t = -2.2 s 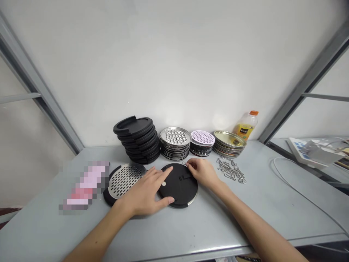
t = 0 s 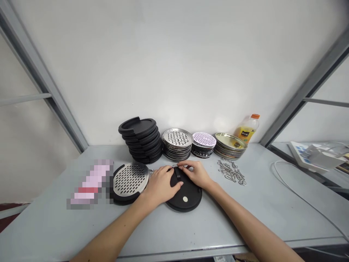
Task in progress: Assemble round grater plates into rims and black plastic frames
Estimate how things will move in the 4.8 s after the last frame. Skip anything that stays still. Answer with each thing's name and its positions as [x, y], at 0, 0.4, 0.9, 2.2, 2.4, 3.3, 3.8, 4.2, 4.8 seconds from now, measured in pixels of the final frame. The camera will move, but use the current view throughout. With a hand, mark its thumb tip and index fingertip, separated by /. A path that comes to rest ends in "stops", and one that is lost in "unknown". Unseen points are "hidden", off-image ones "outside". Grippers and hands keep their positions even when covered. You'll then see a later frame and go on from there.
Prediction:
left hand: [181, 181]/[177, 171] [177, 174]/[175, 161] [177, 174]/[176, 163] [179, 173]/[179, 162] [179, 173]/[179, 161] [179, 173]/[179, 164] [180, 171]/[179, 165] [181, 172]/[177, 166] [180, 170]/[176, 167]

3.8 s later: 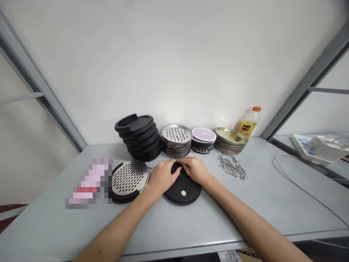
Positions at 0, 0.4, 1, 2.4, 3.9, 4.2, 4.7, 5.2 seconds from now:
right hand: [182, 163]/[174, 162] [182, 163]/[173, 162] [183, 164]/[174, 162] [188, 164]/[180, 164] [193, 157]/[187, 150] [194, 157]/[187, 150] [192, 154]/[186, 149] [194, 151]/[187, 148]

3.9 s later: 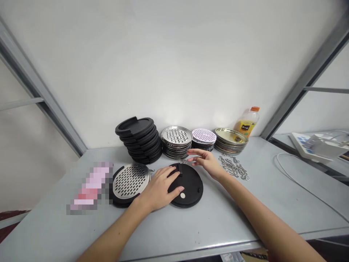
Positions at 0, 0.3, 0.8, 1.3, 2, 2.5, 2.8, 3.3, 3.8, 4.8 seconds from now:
right hand: [194, 159]/[188, 151] [195, 159]/[188, 151] [193, 155]/[187, 151] [195, 152]/[188, 149] [194, 154]/[189, 149] [194, 152]/[190, 150] [195, 150]/[191, 149] [196, 151]/[191, 149] [196, 151]/[189, 149] [193, 154]/[189, 150]

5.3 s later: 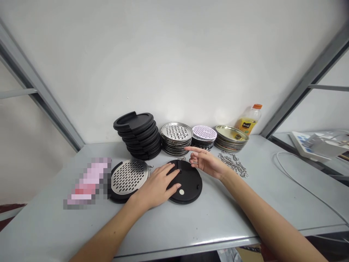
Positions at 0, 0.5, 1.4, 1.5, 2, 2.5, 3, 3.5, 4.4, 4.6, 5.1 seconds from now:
round grater plate in black plastic frame: [184, 181] [183, 181] [185, 182] [184, 182] [185, 182] [176, 166] [183, 159] [183, 166] [175, 158] stops
small metal hook clip: [182, 159] [182, 159] [182, 159] [183, 160] [183, 159] [187, 169] [194, 188] [192, 173] [189, 150] [189, 150] [174, 177]
left hand: [178, 185]/[180, 170] [178, 185]/[180, 170] [181, 193]/[183, 175] [181, 200]/[183, 176] [180, 209]/[183, 176] [159, 155]/[169, 164] [165, 170]/[162, 150] [169, 173]/[176, 165] [163, 157]/[162, 154] [164, 157]/[163, 155] [165, 166]/[168, 153]
right hand: [192, 154]/[186, 148] [193, 154]/[186, 147] [187, 160]/[182, 158] [186, 162]/[184, 162] [187, 159]/[184, 156] unknown

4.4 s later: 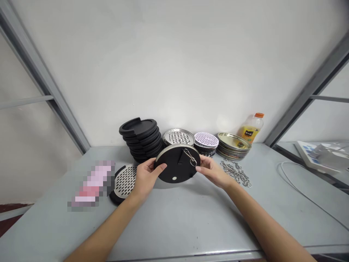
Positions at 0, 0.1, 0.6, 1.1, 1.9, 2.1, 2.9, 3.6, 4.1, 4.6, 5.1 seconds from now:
round grater plate in black plastic frame: [177, 164] [178, 165] [179, 166] [179, 166] [162, 172] [151, 170] [130, 178] [135, 181] stops
small metal hook clip: [190, 157] [191, 157] [175, 182] [171, 187] hidden hidden hidden hidden hidden hidden [157, 176]
left hand: [166, 163]/[164, 160] [166, 163]/[165, 160] [167, 172]/[170, 159] [162, 172]/[170, 166] [131, 179]/[126, 165] [130, 183]/[130, 167] [124, 197]/[115, 162] [130, 199]/[124, 170] [130, 200]/[124, 170] [130, 199]/[124, 170] [136, 193]/[137, 178]
right hand: [196, 168]/[188, 160] [194, 166]/[187, 162] [193, 171]/[187, 160] [193, 168]/[188, 152] [183, 171]/[175, 163] [173, 172]/[167, 162] [152, 181]/[146, 171] [159, 186]/[148, 175] [148, 199]/[144, 175] [146, 199]/[143, 176] [184, 168]/[179, 168]

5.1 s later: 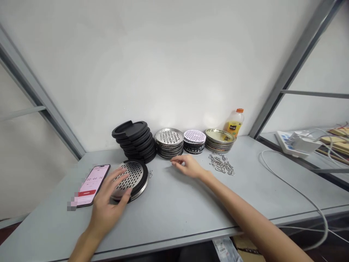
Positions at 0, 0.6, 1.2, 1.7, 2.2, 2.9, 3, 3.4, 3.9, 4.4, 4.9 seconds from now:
shiny gold metal rim dish: [220, 136] [220, 136] [218, 135] [218, 134] [219, 136] [230, 125] [222, 132] [184, 165] [174, 169] [176, 177] [178, 178]
left hand: [129, 188]/[129, 175] [181, 189]/[183, 177] [181, 194]/[183, 179] [180, 194]/[183, 179] [180, 194]/[183, 179] [180, 190]/[181, 171] [180, 184]/[177, 161] [172, 175]/[177, 168] [169, 177]/[179, 176] [181, 194]/[185, 186] [178, 198]/[174, 167]
right hand: [174, 164]/[170, 164] [187, 152]/[184, 147] [216, 141]/[216, 136] [220, 136]/[222, 135] [216, 140]/[216, 140] [248, 128]/[243, 124] unknown

